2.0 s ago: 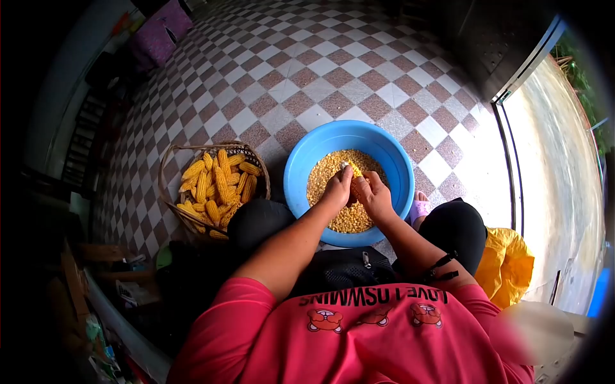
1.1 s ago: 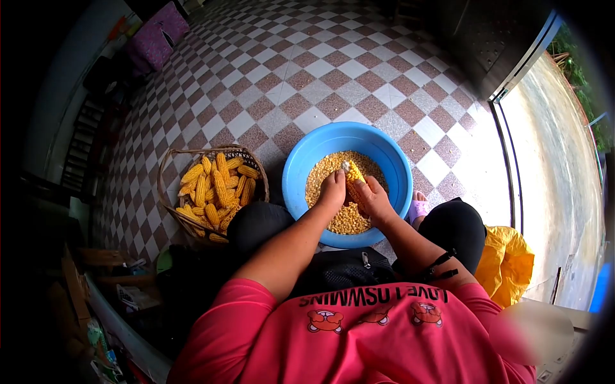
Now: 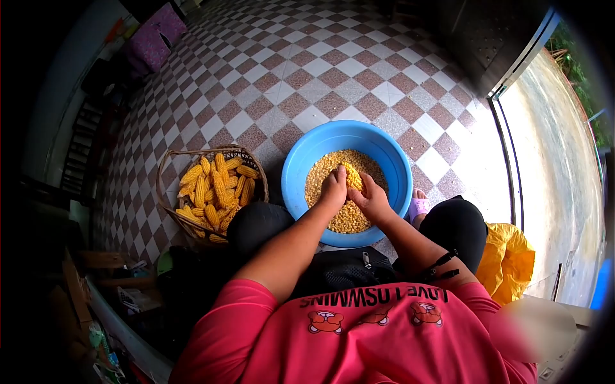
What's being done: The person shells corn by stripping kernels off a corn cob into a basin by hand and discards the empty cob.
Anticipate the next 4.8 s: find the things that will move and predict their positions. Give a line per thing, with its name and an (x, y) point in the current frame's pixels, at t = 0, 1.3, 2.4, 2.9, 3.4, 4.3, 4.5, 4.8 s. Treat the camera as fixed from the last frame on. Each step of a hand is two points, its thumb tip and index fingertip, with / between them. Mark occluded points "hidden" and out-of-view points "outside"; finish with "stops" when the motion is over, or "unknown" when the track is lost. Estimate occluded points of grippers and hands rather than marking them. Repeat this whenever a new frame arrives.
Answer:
partly shelled yellow corn cob: (353, 179) (354, 178) (359, 184) (352, 192) (355, 189) (355, 192) (354, 194) (355, 189)
left hand: (343, 166)/(344, 174) (346, 168)/(351, 177) (348, 166)/(358, 174) (347, 167)/(356, 179) (351, 170)/(359, 173) stops
right hand: (349, 190)/(360, 174) (352, 188)/(363, 171) (368, 173)/(352, 183) (360, 182)/(348, 195) (367, 175)/(352, 194) (366, 178)/(349, 194) (364, 180)/(348, 198) (367, 176)/(351, 192)

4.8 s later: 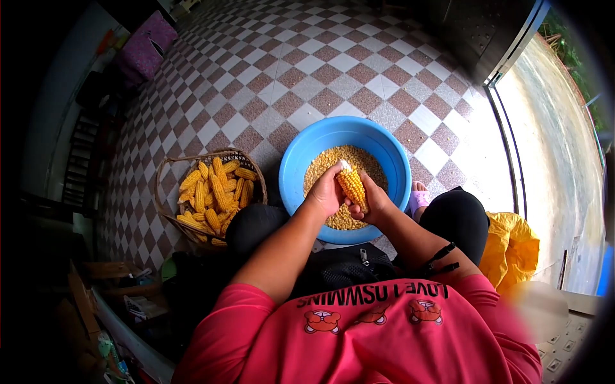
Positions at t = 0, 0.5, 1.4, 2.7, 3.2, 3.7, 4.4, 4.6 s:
left hand: (340, 165)/(351, 169) (347, 168)/(352, 173) (348, 174)/(355, 168) (335, 161)/(347, 171) (342, 165)/(343, 174) (347, 173)/(356, 173) (354, 180)/(353, 171) (356, 190)/(353, 175)

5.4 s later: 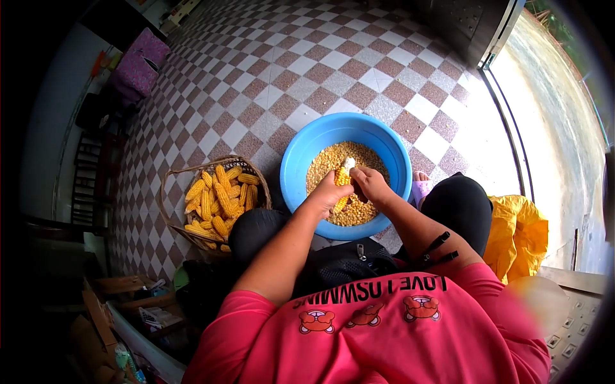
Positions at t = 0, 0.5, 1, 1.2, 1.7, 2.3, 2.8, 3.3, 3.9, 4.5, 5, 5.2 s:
left hand: (352, 187)/(348, 173) (350, 184)/(350, 172) (351, 189)/(347, 171) (353, 188)/(349, 170) (353, 184)/(352, 172) (352, 184)/(347, 168) (348, 177)/(349, 168) (353, 180)/(354, 178) (353, 183)/(349, 171) (347, 177)/(347, 170) (347, 180)/(345, 170) (339, 172)/(345, 170)

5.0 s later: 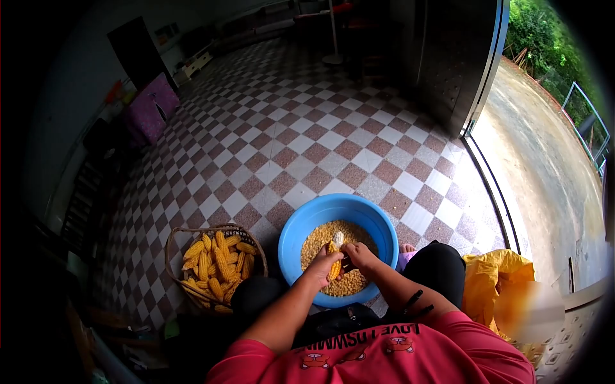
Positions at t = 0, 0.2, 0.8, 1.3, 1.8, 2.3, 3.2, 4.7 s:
partly shelled yellow corn cob: (334, 256) (331, 252) (340, 257) (333, 241) (334, 240) (340, 244) (340, 244) (342, 239)
left hand: (341, 254)/(340, 246) (335, 247)/(340, 246) (346, 257)/(345, 247) (337, 239)/(339, 232) (338, 234)/(337, 236) (336, 236)/(332, 240) stops
right hand: (343, 246)/(339, 254) (344, 243)/(339, 250) (340, 244)/(331, 249) (344, 243)/(338, 240) (335, 260)/(343, 246) (335, 264)/(347, 250) (341, 262)/(347, 245) (336, 255)/(341, 239)

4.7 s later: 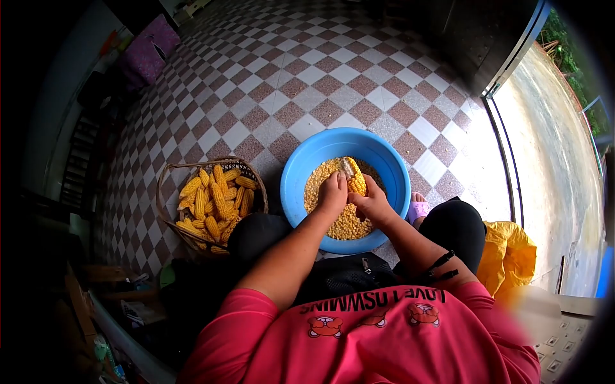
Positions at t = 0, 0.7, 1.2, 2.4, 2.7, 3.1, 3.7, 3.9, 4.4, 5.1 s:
left hand: (345, 172)/(342, 178) (346, 175)/(349, 179) (346, 173)/(348, 180) (350, 175)/(354, 181) (346, 175)/(347, 182) (350, 174)/(352, 182) (347, 174)/(355, 178) (345, 172)/(354, 175) (348, 173)/(359, 177) (348, 176)/(353, 177)

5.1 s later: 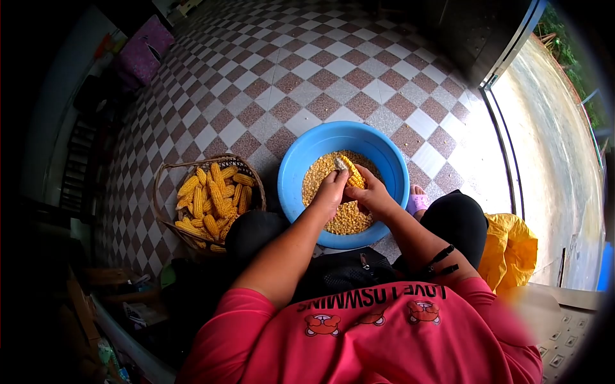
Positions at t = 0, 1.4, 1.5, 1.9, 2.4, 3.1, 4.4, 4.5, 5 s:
left hand: (345, 170)/(350, 172) (357, 177)/(347, 161) (358, 181)/(348, 163) (355, 192)/(350, 173) (353, 194)/(348, 178) (354, 193)/(348, 180) (353, 198)/(346, 179) (349, 198)/(340, 177) (352, 193)/(341, 172)
right hand: (347, 190)/(354, 167) (368, 164)/(356, 176) (364, 164)/(356, 179) (357, 172)/(354, 183) (354, 172)/(353, 184) (350, 176)/(349, 191) (354, 173)/(351, 190) (350, 176)/(351, 191) (355, 177)/(350, 185)

